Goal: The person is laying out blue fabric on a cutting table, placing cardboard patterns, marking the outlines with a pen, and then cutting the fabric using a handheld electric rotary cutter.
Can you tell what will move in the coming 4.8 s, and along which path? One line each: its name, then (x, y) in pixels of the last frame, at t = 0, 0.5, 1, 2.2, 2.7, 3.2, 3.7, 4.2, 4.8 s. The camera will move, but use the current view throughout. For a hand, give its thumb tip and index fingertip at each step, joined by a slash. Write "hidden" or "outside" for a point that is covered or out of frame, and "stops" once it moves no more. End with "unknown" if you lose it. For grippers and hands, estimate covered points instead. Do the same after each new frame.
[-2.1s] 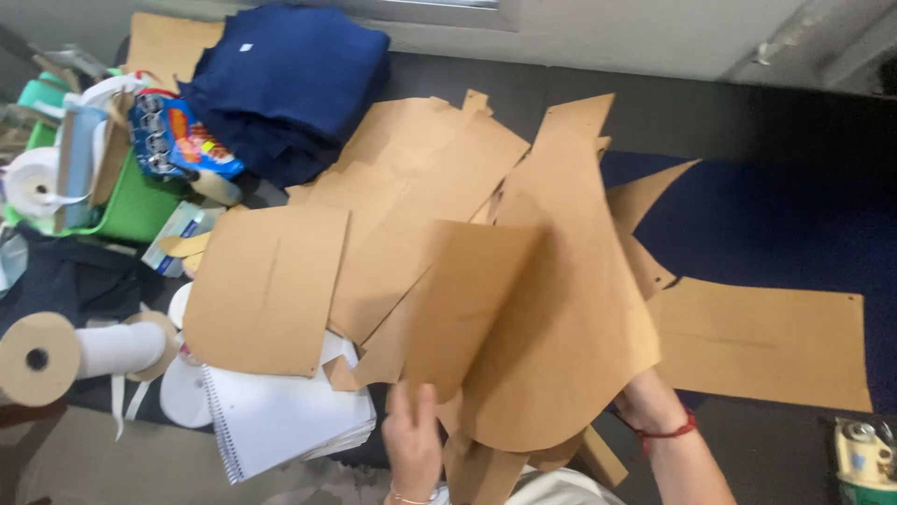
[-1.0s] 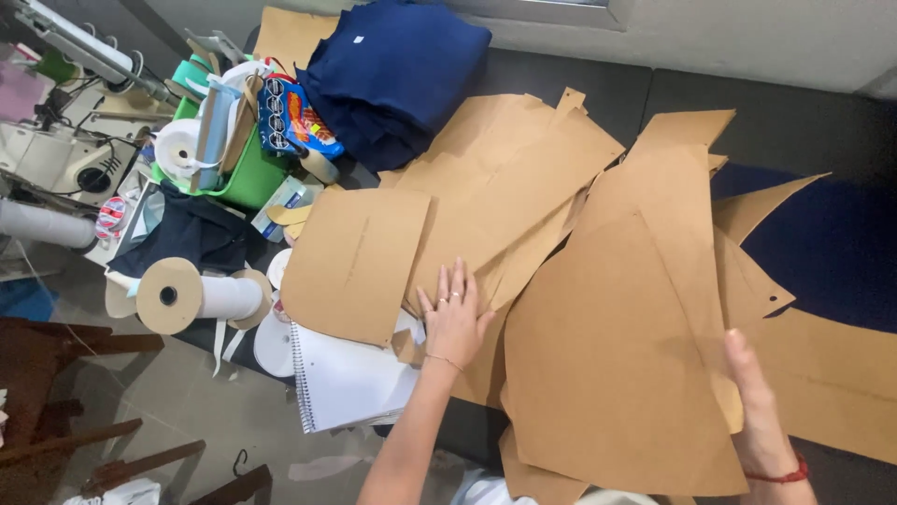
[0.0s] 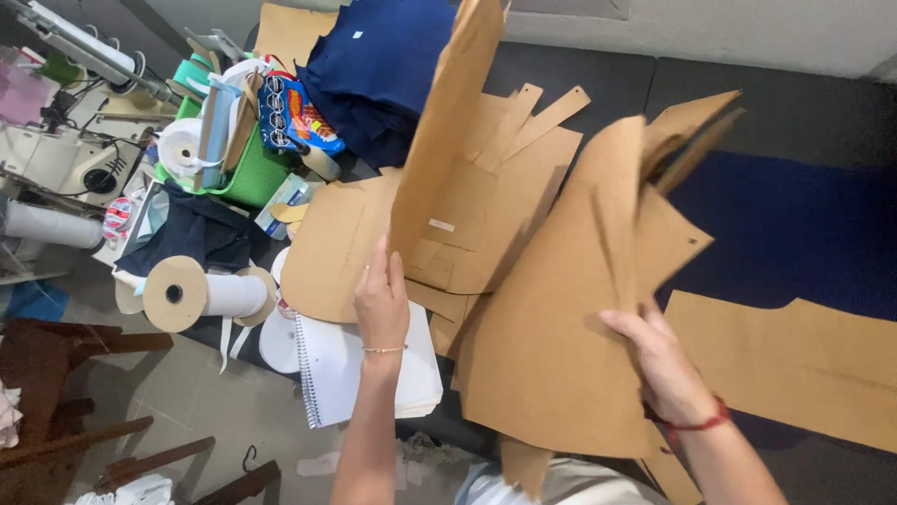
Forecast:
large cardboard sleeve pattern: (442, 126) (435, 174) (572, 232) outside (884, 316) outside (878, 324) (886, 330) outside
long cardboard pattern with curved cutout: (785, 365) (785, 365) (785, 365) (785, 365) (785, 365) (662, 304) (649, 285) (474, 209) (511, 220)
long narrow cardboard strip: hidden (552, 98) (644, 110) (818, 226) (722, 203) stops
blue and white pen: hidden (542, 303) (724, 366) outside outside outside outside outside outside
stack of cardboard patterns: (582, 288) (514, 254) stops
rounded cardboard pattern piece: (554, 344) (493, 308) stops
left hand: (395, 258)/(384, 232) (408, 245)/(426, 227) (533, 331)/(553, 314) (668, 269)/(659, 237) (666, 290)/(665, 270) (697, 308)/(682, 282) (644, 277)/(635, 282) (472, 335)/(441, 340) (730, 335)/(706, 306)
right hand: (605, 316)/(602, 299) (530, 273)/(517, 273) (726, 332)/(696, 325) outside outside outside outside outside outside

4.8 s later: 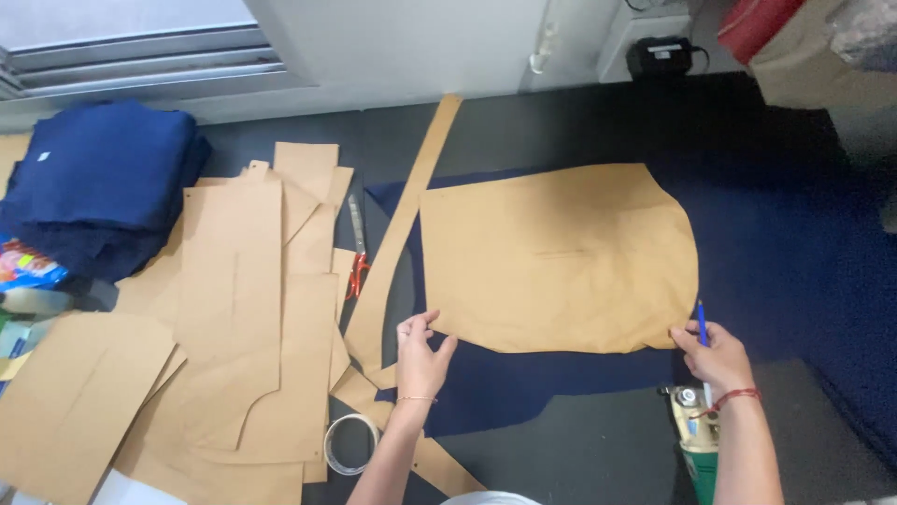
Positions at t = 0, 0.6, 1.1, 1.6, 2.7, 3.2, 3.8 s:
large cardboard sleeve pattern: (558, 261) (561, 259) (561, 259) (564, 266) (570, 281) stops
blue and white pen: (704, 344) (696, 344) (690, 332) (696, 338) (703, 352) (707, 351) (718, 356)
left hand: (452, 334)/(436, 314) (446, 328)/(440, 314) (464, 327)/(453, 308) (466, 344)/(440, 313) (456, 357)/(438, 352) (453, 359)/(433, 350) (451, 358)/(431, 349)
right hand: (674, 329)/(683, 329) (660, 338)/(689, 332) (660, 341)/(674, 332) (661, 342)/(668, 341) (672, 363)/(677, 368) (669, 366)/(690, 367) (668, 365)/(694, 363)

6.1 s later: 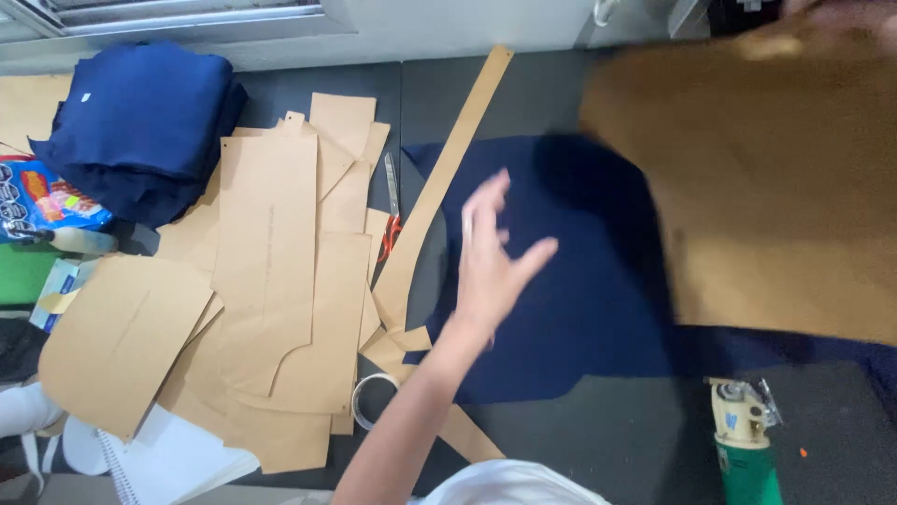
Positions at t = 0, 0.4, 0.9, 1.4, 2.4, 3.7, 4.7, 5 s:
large cardboard sleeve pattern: hidden (692, 214) (601, 264) (598, 268) (601, 266) (608, 261) (584, 271) (580, 269)
blue and white pen: hidden (866, 55) (777, 298) (820, 403) hidden hidden hidden hidden
left hand: (557, 251)/(504, 181) (553, 229)/(544, 209) (485, 280)/(448, 256) (508, 340)/(476, 337) (500, 370)/(489, 338) (504, 344)/(503, 316) (628, 296)/(640, 253) (709, 277)/(719, 202)

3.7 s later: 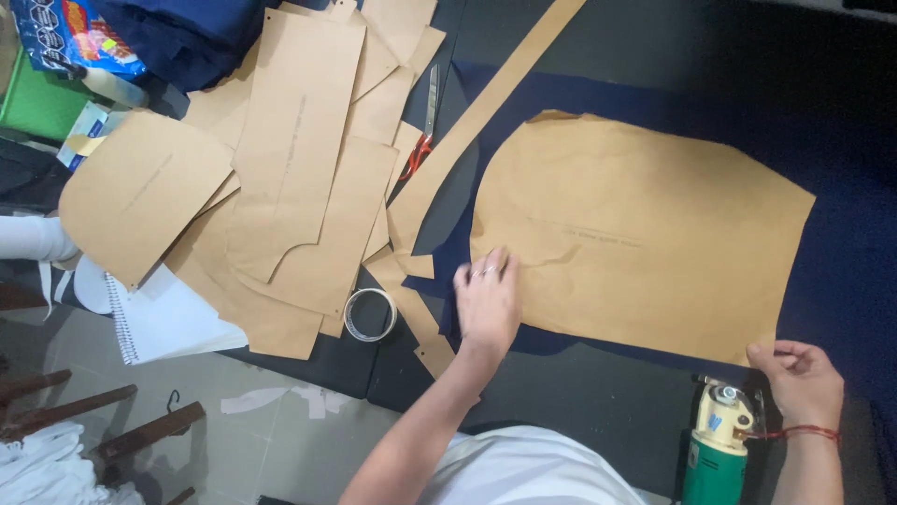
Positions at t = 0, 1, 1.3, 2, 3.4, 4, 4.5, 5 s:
large cardboard sleeve pattern: (638, 234) (611, 238) (608, 235) (626, 231) (638, 231) (637, 231) (624, 227) (624, 227)
left hand: (506, 288)/(513, 260) (648, 272)/(676, 231) (741, 276)/(781, 199) (726, 292)/(753, 219) (491, 262)/(481, 264) (544, 261)/(555, 234) (725, 282)/(779, 199) (742, 247)/(805, 170)
right hand: (753, 347)/(773, 348) (746, 350)/(765, 356) (757, 347)/(777, 352) (790, 178)/(788, 205) (795, 170)/(794, 165) (794, 174)/(806, 164) (824, 197)/(835, 185) (814, 175)/(822, 161)

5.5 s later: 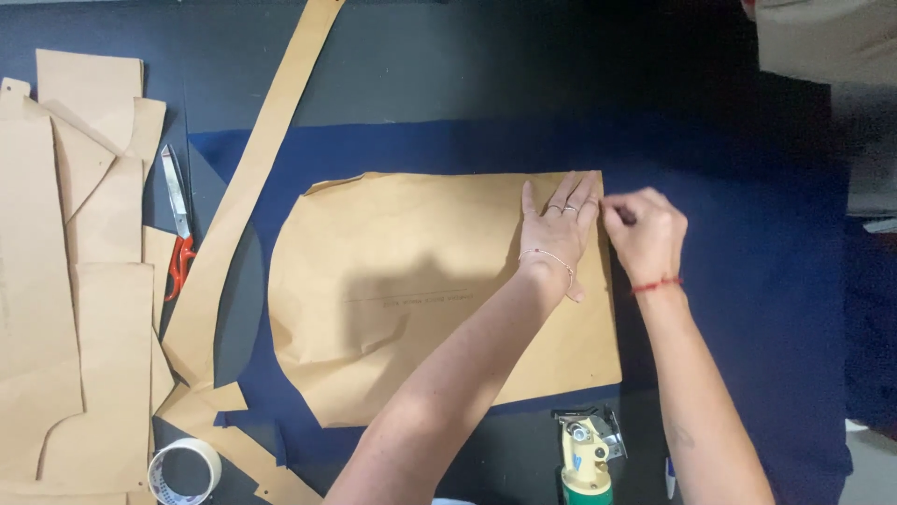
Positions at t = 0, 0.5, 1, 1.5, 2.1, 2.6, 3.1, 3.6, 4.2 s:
left hand: (567, 273)/(595, 191) (566, 301)/(592, 195) (447, 276)/(450, 232) (394, 280)/(352, 220) (385, 278)/(331, 190) (425, 270)/(387, 211) (528, 264)/(525, 236) (549, 287)/(567, 204) (405, 403)/(400, 350)
right hand: (610, 208)/(605, 203) (618, 338)/(612, 336) (658, 338)/(660, 331) (362, 178)/(362, 164) (401, 170)/(396, 165) (499, 173)/(496, 168) (496, 172)/(493, 169) (587, 171)/(585, 165) (535, 201)/(525, 192)

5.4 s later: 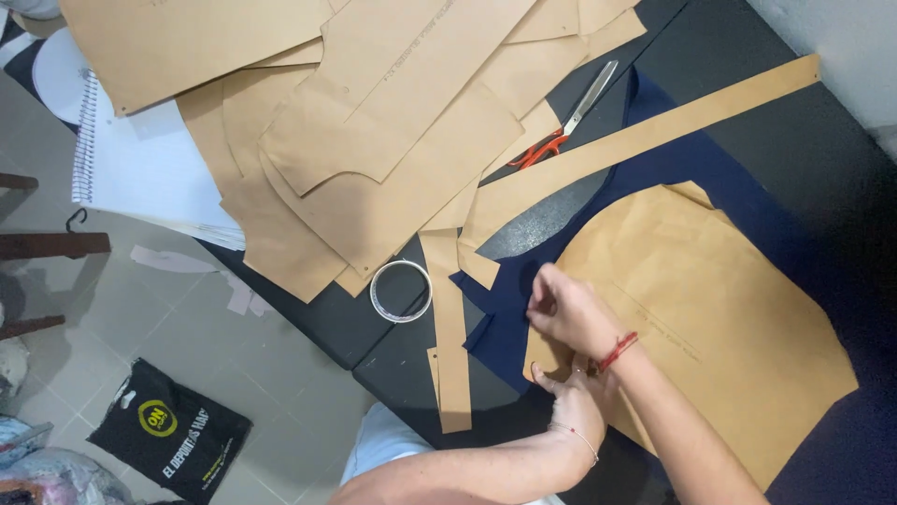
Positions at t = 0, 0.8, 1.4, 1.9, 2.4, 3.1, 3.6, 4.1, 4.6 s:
left hand: (580, 402)/(604, 365) (559, 390)/(632, 348) (572, 379)/(614, 347) (527, 345)/(566, 343) (508, 363)/(574, 337) (509, 367)/(577, 341) (513, 371)/(584, 347) (521, 375)/(592, 355) (520, 374)/(592, 356)
right hand: (532, 314)/(543, 303) (631, 196)/(655, 201) (710, 178)/(733, 184) (540, 384)/(539, 386) (563, 402)/(576, 402) (616, 432)/(628, 432) (672, 462)/(681, 457) (724, 497)/(735, 495) (697, 486)/(712, 484)

